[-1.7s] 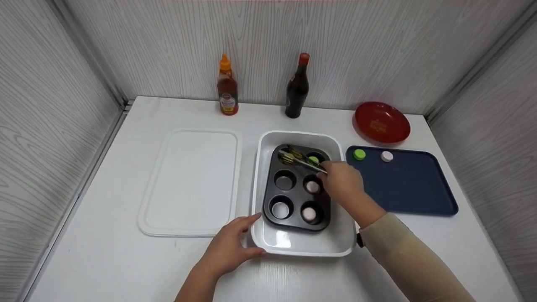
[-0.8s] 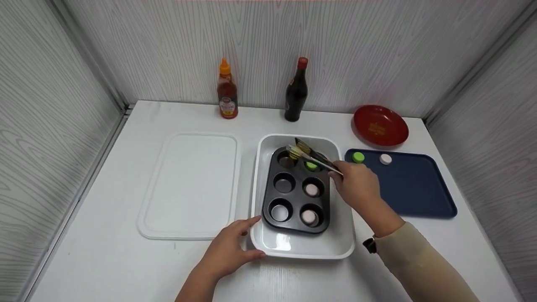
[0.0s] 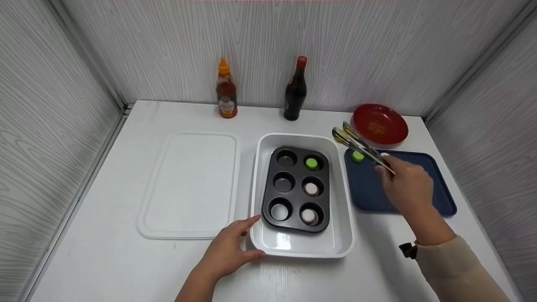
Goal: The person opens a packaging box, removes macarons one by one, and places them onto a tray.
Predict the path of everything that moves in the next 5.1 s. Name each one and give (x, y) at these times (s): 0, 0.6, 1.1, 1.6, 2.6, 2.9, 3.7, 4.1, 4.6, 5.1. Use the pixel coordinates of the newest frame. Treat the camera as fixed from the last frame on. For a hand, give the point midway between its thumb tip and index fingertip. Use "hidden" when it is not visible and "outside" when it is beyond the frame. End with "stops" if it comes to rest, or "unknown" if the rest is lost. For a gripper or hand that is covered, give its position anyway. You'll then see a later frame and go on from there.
metal tongs: (368, 152) (417, 148) (439, 153) (441, 160) (435, 167) (436, 168) (432, 169) (419, 173) (383, 185) (354, 206)
yellow macaron: (344, 135) (395, 129) (422, 135) (427, 147) (414, 158) stops
right hand: (375, 161) (425, 158) (447, 162) (447, 172) (441, 178) (442, 180) (441, 182) (431, 187) (396, 198) (368, 216)

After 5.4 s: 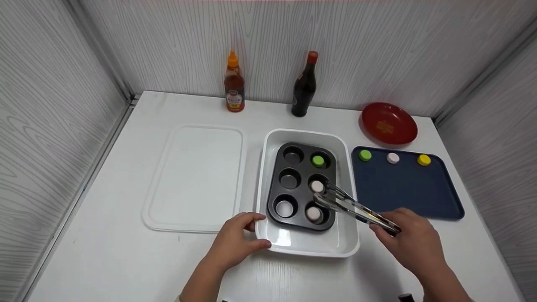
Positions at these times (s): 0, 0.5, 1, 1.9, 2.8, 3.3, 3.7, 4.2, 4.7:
metal tongs: (356, 211) (348, 222) (344, 222) (354, 218) (395, 204) (409, 204) (410, 207) (408, 210) (405, 215)
pale pink macaron: (314, 213) (314, 213) (314, 212) (320, 204) (356, 182) (374, 179) (378, 184) (377, 190) (373, 196)
right hand: (369, 220) (363, 229) (358, 230) (368, 226) (411, 219) (427, 220) (427, 221) (422, 223) (418, 226)

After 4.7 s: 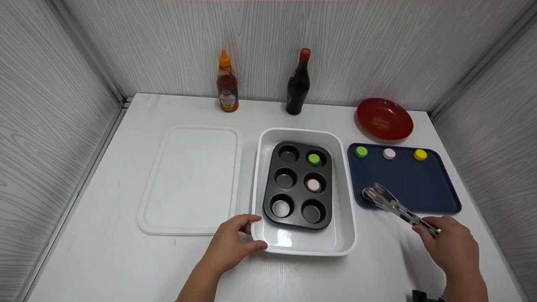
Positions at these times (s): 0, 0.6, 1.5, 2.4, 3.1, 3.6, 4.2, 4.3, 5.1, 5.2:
metal tongs: (402, 211) (408, 204) (366, 190) (343, 194) (337, 194) (337, 195) (341, 194) (343, 193) (373, 189) (377, 190)
pale pink macaron: (313, 185) (313, 185) (313, 185) (313, 185) (313, 183) (314, 183) (316, 177) (319, 174) (349, 167) (352, 166)
right hand: (415, 222) (418, 215) (377, 201) (355, 203) (348, 202) (346, 203) (350, 202) (353, 202) (383, 201) (387, 202)

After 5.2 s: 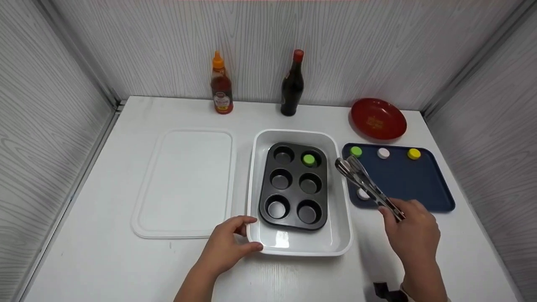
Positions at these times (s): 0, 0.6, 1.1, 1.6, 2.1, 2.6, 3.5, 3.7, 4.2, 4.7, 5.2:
metal tongs: (371, 190) (398, 189) (417, 199) (424, 209) (421, 214) (424, 211) (383, 173) (364, 170) (338, 166) (333, 167) (333, 167)
pale pink macaron: (347, 166) (374, 164) (394, 173) (402, 186) (397, 194) stops
right hand: (381, 201) (409, 204) (428, 214) (436, 224) (431, 227) (436, 224) (390, 186) (373, 181) (349, 173) (342, 173) (343, 172)

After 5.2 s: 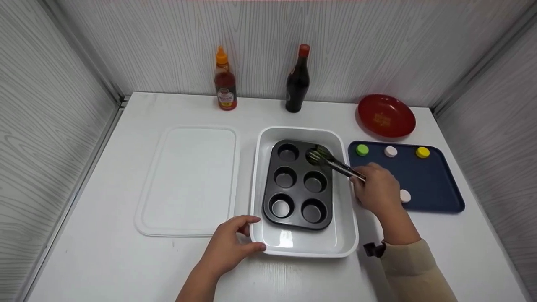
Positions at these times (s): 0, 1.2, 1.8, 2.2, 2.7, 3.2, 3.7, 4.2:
metal tongs: (339, 166) (374, 167) (405, 175) (435, 182) (470, 199) (474, 210) (470, 219) (467, 218)
green macaron: (315, 155) (345, 147) (377, 150) (407, 153) (444, 171) (451, 186) (444, 197) (440, 198)
right hand: (349, 171) (387, 178) (420, 191) (450, 200) (484, 220) (491, 231) (482, 235) (479, 231)

